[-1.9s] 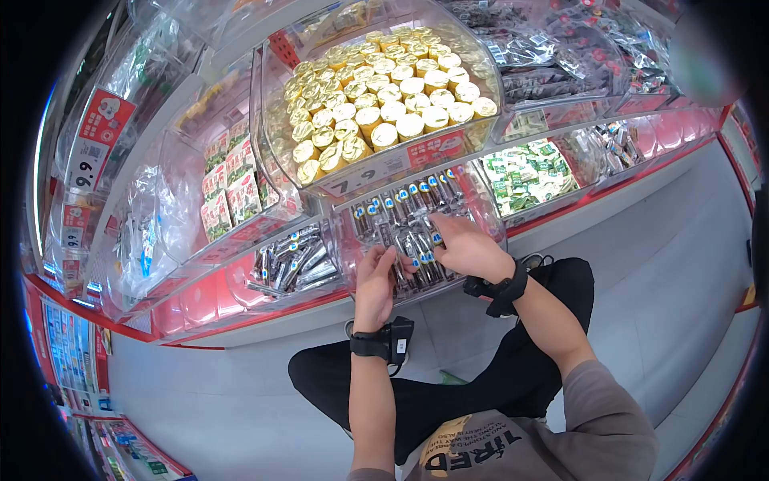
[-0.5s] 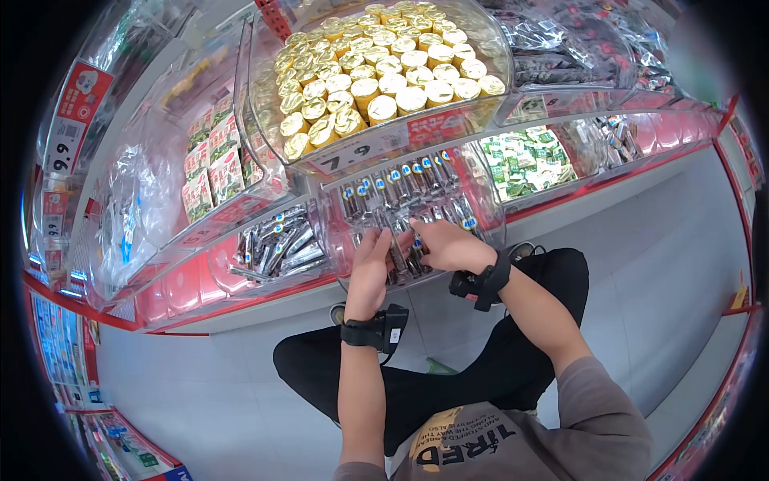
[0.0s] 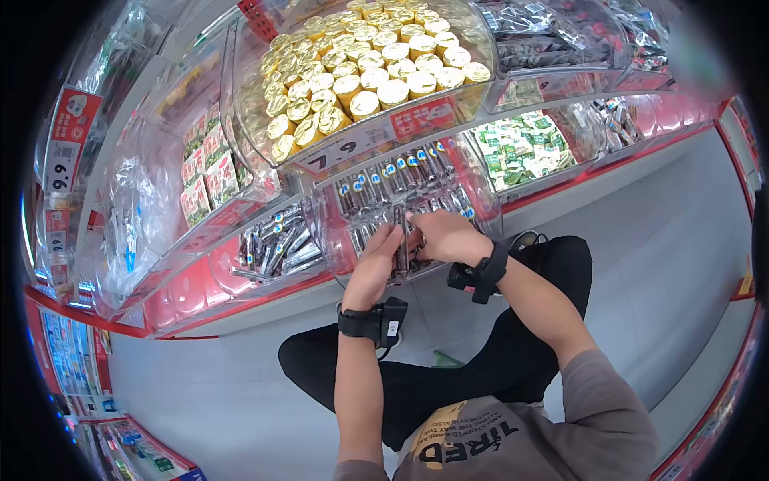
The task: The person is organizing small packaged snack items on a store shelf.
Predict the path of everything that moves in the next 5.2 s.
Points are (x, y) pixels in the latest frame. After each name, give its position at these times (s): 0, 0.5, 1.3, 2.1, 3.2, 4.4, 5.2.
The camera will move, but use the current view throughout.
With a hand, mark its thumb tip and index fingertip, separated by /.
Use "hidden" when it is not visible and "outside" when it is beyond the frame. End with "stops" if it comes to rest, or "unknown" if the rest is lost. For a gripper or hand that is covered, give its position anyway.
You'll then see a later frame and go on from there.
left hand: (395, 227)/(406, 227) (394, 227)/(407, 230) (384, 219)/(405, 222) (385, 219)/(404, 223) (336, 254)/(346, 255) (318, 252)/(306, 246) (286, 315)/(272, 302)
right hand: (426, 253)/(412, 219) (407, 238)/(421, 238) (432, 238)/(445, 229) (433, 238)/(436, 232) (429, 237)/(428, 235) stops

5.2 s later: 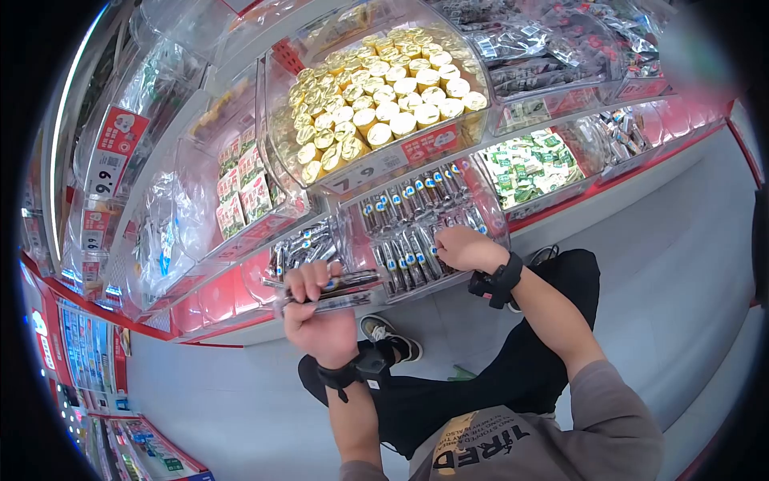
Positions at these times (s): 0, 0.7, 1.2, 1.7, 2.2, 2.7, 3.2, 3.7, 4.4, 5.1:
dark wrapped snack stick with blue label: (342, 283) (397, 255) (421, 231) (447, 208) (442, 235) (441, 246) (442, 247) (442, 248) hidden hidden
dark wrapped snack stick with blue label: (336, 301) (397, 268) (407, 274) (394, 275) (439, 279) (430, 279) (430, 279) (427, 276) (411, 271) (436, 271)
left hand: (311, 311)/(299, 301) (383, 263)/(372, 250) (401, 254)/(404, 239) (418, 266)/(430, 250) (439, 286)/(447, 272) (435, 288)/(441, 278) (435, 288)/(440, 278) (433, 284)/(438, 278) (429, 275)/(440, 272) (426, 243)/(439, 256)
right hand: (440, 251)/(444, 249) (415, 250)/(420, 256) (439, 197)/(436, 196) (440, 208)/(448, 204) (442, 241)/(452, 230) (444, 252)/(449, 241) (445, 254)/(449, 242) (446, 257)/(449, 237) (447, 257)/(444, 232) (453, 246)/(450, 250)

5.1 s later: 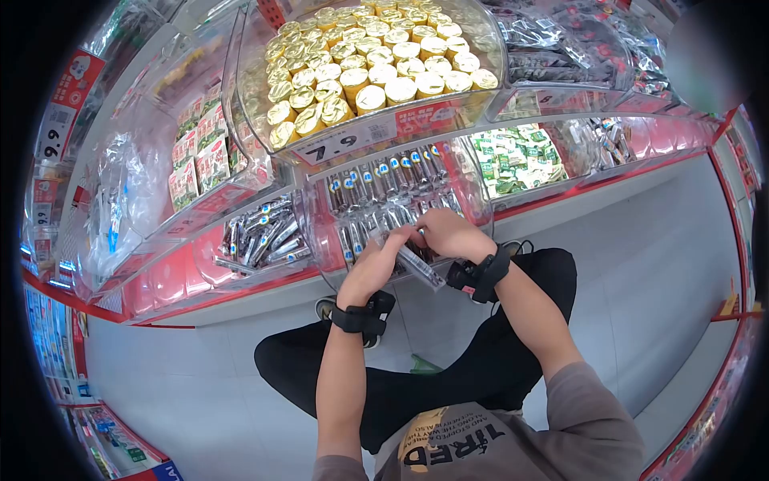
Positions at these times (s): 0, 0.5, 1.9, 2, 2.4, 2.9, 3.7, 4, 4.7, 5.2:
dark wrapped snack stick with blue label: (412, 261) (417, 267) (430, 201) (430, 196) (432, 210) (437, 210) (430, 226) (427, 230) (427, 233) (425, 238)
right hand: (427, 233)/(424, 237) (432, 221)/(429, 217) (432, 216)/(426, 196) (434, 215)/(431, 190) (438, 219)/(440, 200) (434, 209)/(435, 185) (430, 235)/(431, 194) (430, 232)/(430, 226) (434, 233)/(436, 228) (433, 245)/(436, 239)

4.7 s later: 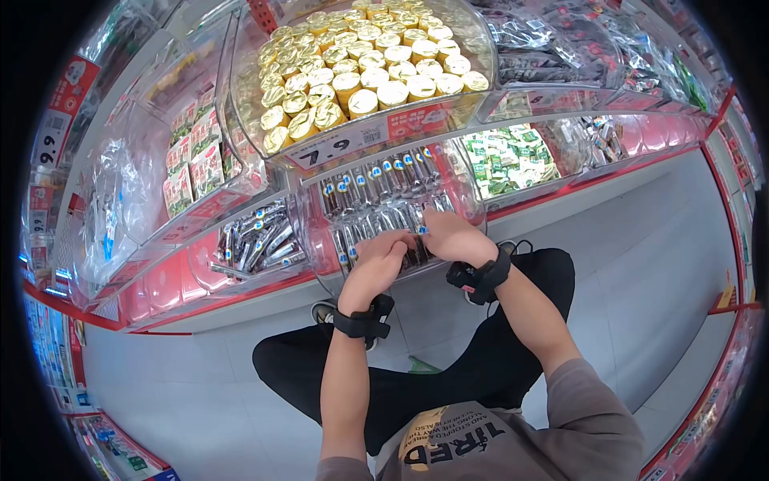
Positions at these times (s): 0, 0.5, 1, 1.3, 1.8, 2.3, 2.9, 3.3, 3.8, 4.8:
left hand: (401, 244)/(411, 244) (399, 244)/(408, 244) (399, 245)/(408, 246) (400, 245)/(408, 246) (399, 245)/(407, 244) (255, 251)/(260, 242) (270, 213)/(269, 201) (267, 216)/(262, 201) (276, 234)/(259, 219) (257, 292)/(242, 270)
right hand: (427, 235)/(430, 230) (427, 247)/(430, 241) (425, 254)/(433, 240) (423, 245)/(430, 238) (421, 240)/(423, 235) stops

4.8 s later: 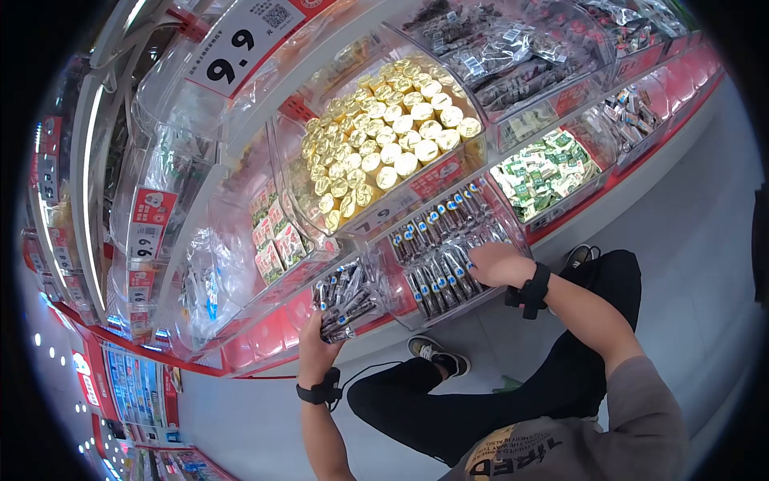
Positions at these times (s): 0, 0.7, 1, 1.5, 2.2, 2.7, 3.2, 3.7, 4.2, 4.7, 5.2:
bunch of dark wrapped snack sticks: (340, 325) (446, 288) (453, 280) (426, 265) (419, 265) (418, 270) (420, 282) (399, 300) (435, 283) (433, 291) (448, 288)
dark wrapped snack stick with blue label: hidden hidden hidden hidden hidden hidden hidden hidden (434, 265) (438, 257) (458, 238)
left hand: (344, 333)/(330, 317) (431, 303)/(430, 281) (435, 291)/(438, 268) (412, 273)/(373, 237) (415, 268)/(377, 249) (432, 272)/(374, 244) (404, 313)/(388, 250) (373, 284)/(378, 269) (410, 272)/(418, 258) (403, 275)/(413, 259) (429, 268)/(443, 267)
right hand: (476, 270)/(482, 266) (464, 275)/(448, 270) (461, 285)/(450, 269) (447, 261)/(437, 256) (441, 267)/(427, 252) (438, 275)/(430, 253) (440, 300)/(421, 262) (447, 263)/(440, 236) (446, 282)/(426, 255) (457, 262)/(446, 248) (470, 215)/(461, 226)

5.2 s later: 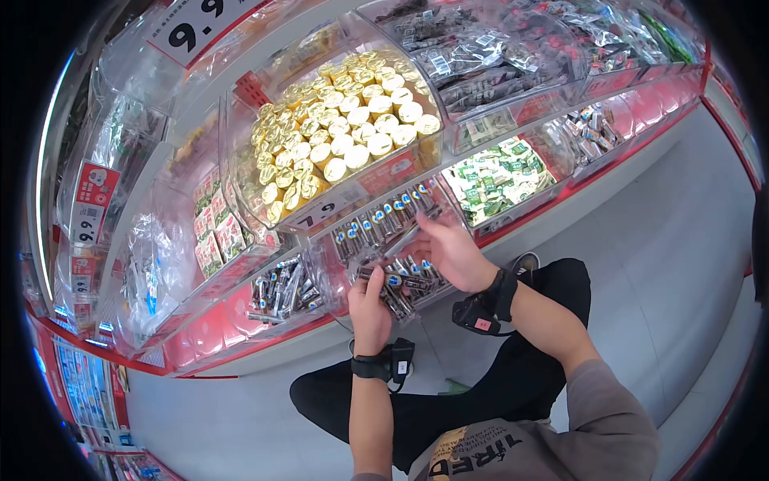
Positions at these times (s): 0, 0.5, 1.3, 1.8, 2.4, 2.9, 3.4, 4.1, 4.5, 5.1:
bunch of dark wrapped snack sticks: (393, 290) (383, 287) (383, 288) (384, 288) (387, 288) (389, 288) (391, 289) (409, 279) stops
dark wrapped snack stick with blue label: (406, 238) (426, 250) (420, 241) (420, 252) (424, 263) (422, 266) (419, 266) hidden hidden hidden
dark wrapped snack stick with blue label: hidden (382, 281) (384, 282) (387, 283) (390, 282) (392, 282) (395, 282) (412, 271) (416, 272) (411, 242)
left hand: (373, 268)/(388, 267) (347, 265)/(364, 267) (354, 263)/(372, 268) (359, 261)/(376, 270) (363, 260)/(379, 267) unknown
right hand: (419, 215)/(409, 226) (412, 243)/(404, 246) (415, 240)/(418, 232) (416, 252)/(420, 236) (423, 264)/(428, 256) (430, 266)/(431, 266) (431, 271)/(433, 269) (432, 261)/(433, 263) (415, 255)/(423, 255) (416, 258)/(422, 253)

